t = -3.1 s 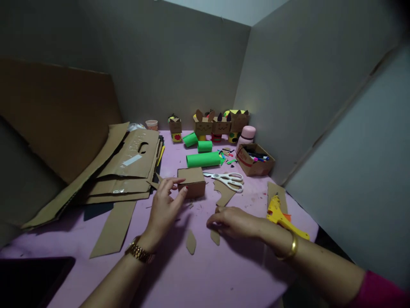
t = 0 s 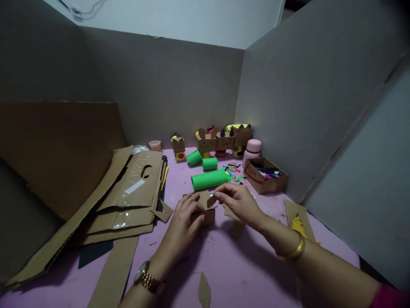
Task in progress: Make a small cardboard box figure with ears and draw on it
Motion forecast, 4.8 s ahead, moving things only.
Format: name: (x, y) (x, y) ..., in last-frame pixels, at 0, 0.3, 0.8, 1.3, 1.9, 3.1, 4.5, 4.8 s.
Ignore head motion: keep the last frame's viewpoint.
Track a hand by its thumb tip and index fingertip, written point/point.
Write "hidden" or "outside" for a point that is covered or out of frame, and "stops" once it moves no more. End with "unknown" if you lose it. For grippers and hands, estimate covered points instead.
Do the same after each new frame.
left hand: (201, 215)/(204, 214) (201, 216)/(204, 216) (202, 215)/(205, 216) (203, 213)/(203, 216) (202, 213)/(202, 201) (204, 212)/(204, 201) (202, 212)/(195, 195) (202, 212)/(196, 196)
right hand: (214, 194)/(212, 199) (213, 196)/(211, 201) (213, 199)/(210, 204) (213, 200)/(210, 205) (214, 200)/(210, 205) (211, 223)/(211, 189) (213, 203)/(209, 208) (212, 204)/(209, 209)

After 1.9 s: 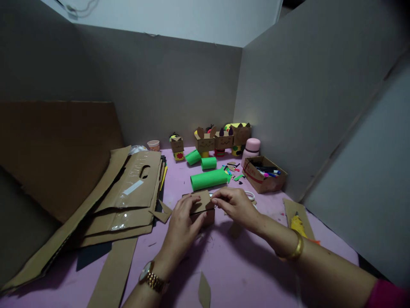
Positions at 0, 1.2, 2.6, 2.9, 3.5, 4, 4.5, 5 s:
small cardboard box: (203, 209) (203, 208) (201, 208) (201, 208) (201, 208) (200, 207) (200, 209) (210, 233)
leaf-shaped cardboard ear: (209, 205) (211, 205) (211, 207) (211, 208) (210, 207) (211, 207) (213, 210) (229, 234)
left hand: (202, 213)/(202, 201) (203, 212)/(203, 201) (201, 212)/(194, 195) (201, 212)/(195, 196) (201, 211)/(196, 197) (201, 210)/(196, 198) (202, 215)/(196, 198) (214, 238)/(199, 212)
right hand: (213, 200)/(209, 205) (211, 223)/(210, 189) (212, 203)/(209, 208) (211, 204)/(209, 209) (210, 205)/(207, 210) (209, 218)/(208, 186) (206, 226)/(205, 191) (223, 255)/(216, 212)

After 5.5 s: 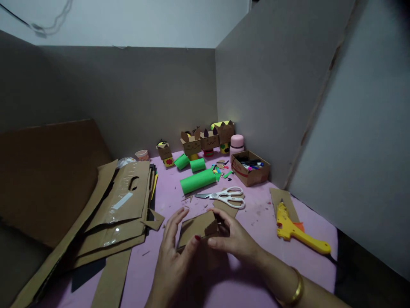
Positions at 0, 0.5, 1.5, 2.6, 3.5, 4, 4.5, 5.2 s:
small cardboard box: (199, 234) (207, 230) (207, 230) (207, 230) (209, 231) (203, 233) (189, 220) (189, 223)
leaf-shaped cardboard ear: (211, 228) (217, 225) (216, 227) (216, 227) (216, 227) (216, 220) (204, 214) (200, 215)
left hand: (195, 230)/(187, 212) (211, 228)/(215, 238) (210, 228)/(213, 241) (209, 228)/(213, 239) (211, 227)/(213, 245) (204, 236)/(187, 205) (190, 229)/(173, 202) (177, 258)/(180, 254)
right hand: (207, 246)/(206, 212) (207, 246)/(208, 212) (207, 253)/(208, 214) (207, 254)/(208, 214) (209, 253)/(208, 216) (214, 236)/(210, 211) (233, 225)/(231, 203) (300, 234)/(297, 218)

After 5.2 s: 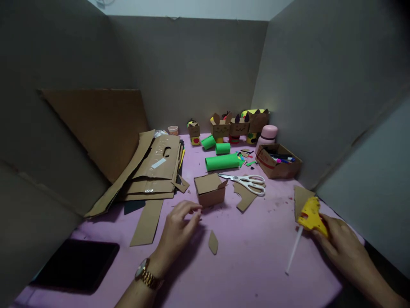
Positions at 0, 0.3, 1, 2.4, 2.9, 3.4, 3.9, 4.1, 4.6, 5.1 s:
yellow hot glue gun: (311, 217) (315, 222) (244, 260) hidden (243, 265) (245, 264) (258, 257) (290, 223) (300, 220) (300, 220)
left hand: (200, 211)/(202, 209) (216, 245)/(215, 236) (214, 236)/(215, 236) (214, 237)/(215, 237) (214, 237)/(215, 237) (213, 236)/(215, 237) (211, 233)/(214, 233) (208, 229)/(213, 230) (194, 214)/(198, 211) (206, 232)/(212, 229)
right hand: (315, 228)/(315, 216) (318, 237)/(299, 232) (257, 277)/(241, 262) unknown

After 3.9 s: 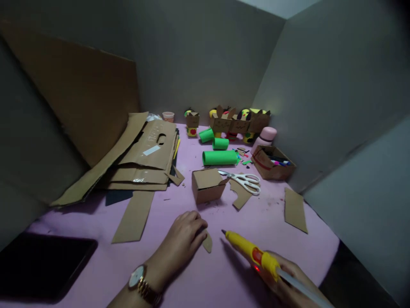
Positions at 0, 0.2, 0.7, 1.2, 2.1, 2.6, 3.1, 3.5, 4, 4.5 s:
yellow hot glue gun: (258, 258) (285, 224) (289, 220) stops
leaf-shaped cardboard ear: (207, 243) (205, 239) (205, 239) (205, 239) (209, 240) (209, 237) (208, 238) (203, 222) (193, 178) (198, 182)
left hand: (205, 231)/(208, 231) (202, 227)/(207, 228) (190, 211)/(195, 207) (202, 230)/(207, 227) (198, 231)/(201, 236) (200, 234)/(203, 237) (198, 236)/(202, 241) (202, 219)/(202, 224) (189, 175)/(190, 177) (197, 176)/(199, 182)
right hand: (263, 277)/(253, 273) (288, 235)/(280, 222) (300, 231)/(299, 216) (216, 233)/(207, 229) (221, 241)/(211, 236) (218, 248)/(214, 242) (217, 243)/(213, 247) (210, 227)/(212, 234) (213, 199)/(219, 167) (206, 200)/(216, 166)

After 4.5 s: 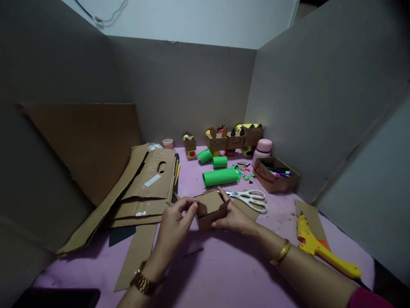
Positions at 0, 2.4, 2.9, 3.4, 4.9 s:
small cardboard box: (211, 210) hidden (210, 210) (209, 211) outside
leaf-shaped cardboard ear: (224, 205) hidden (224, 208) (223, 208) outside
leaf-shaped cardboard ear: (201, 209) (201, 213) (201, 213) (199, 212) (262, 298)
left hand: (198, 204)/(201, 209) (199, 213)/(202, 213) (200, 218)/(203, 214) (207, 217)/(194, 194) outside/(238, 256)

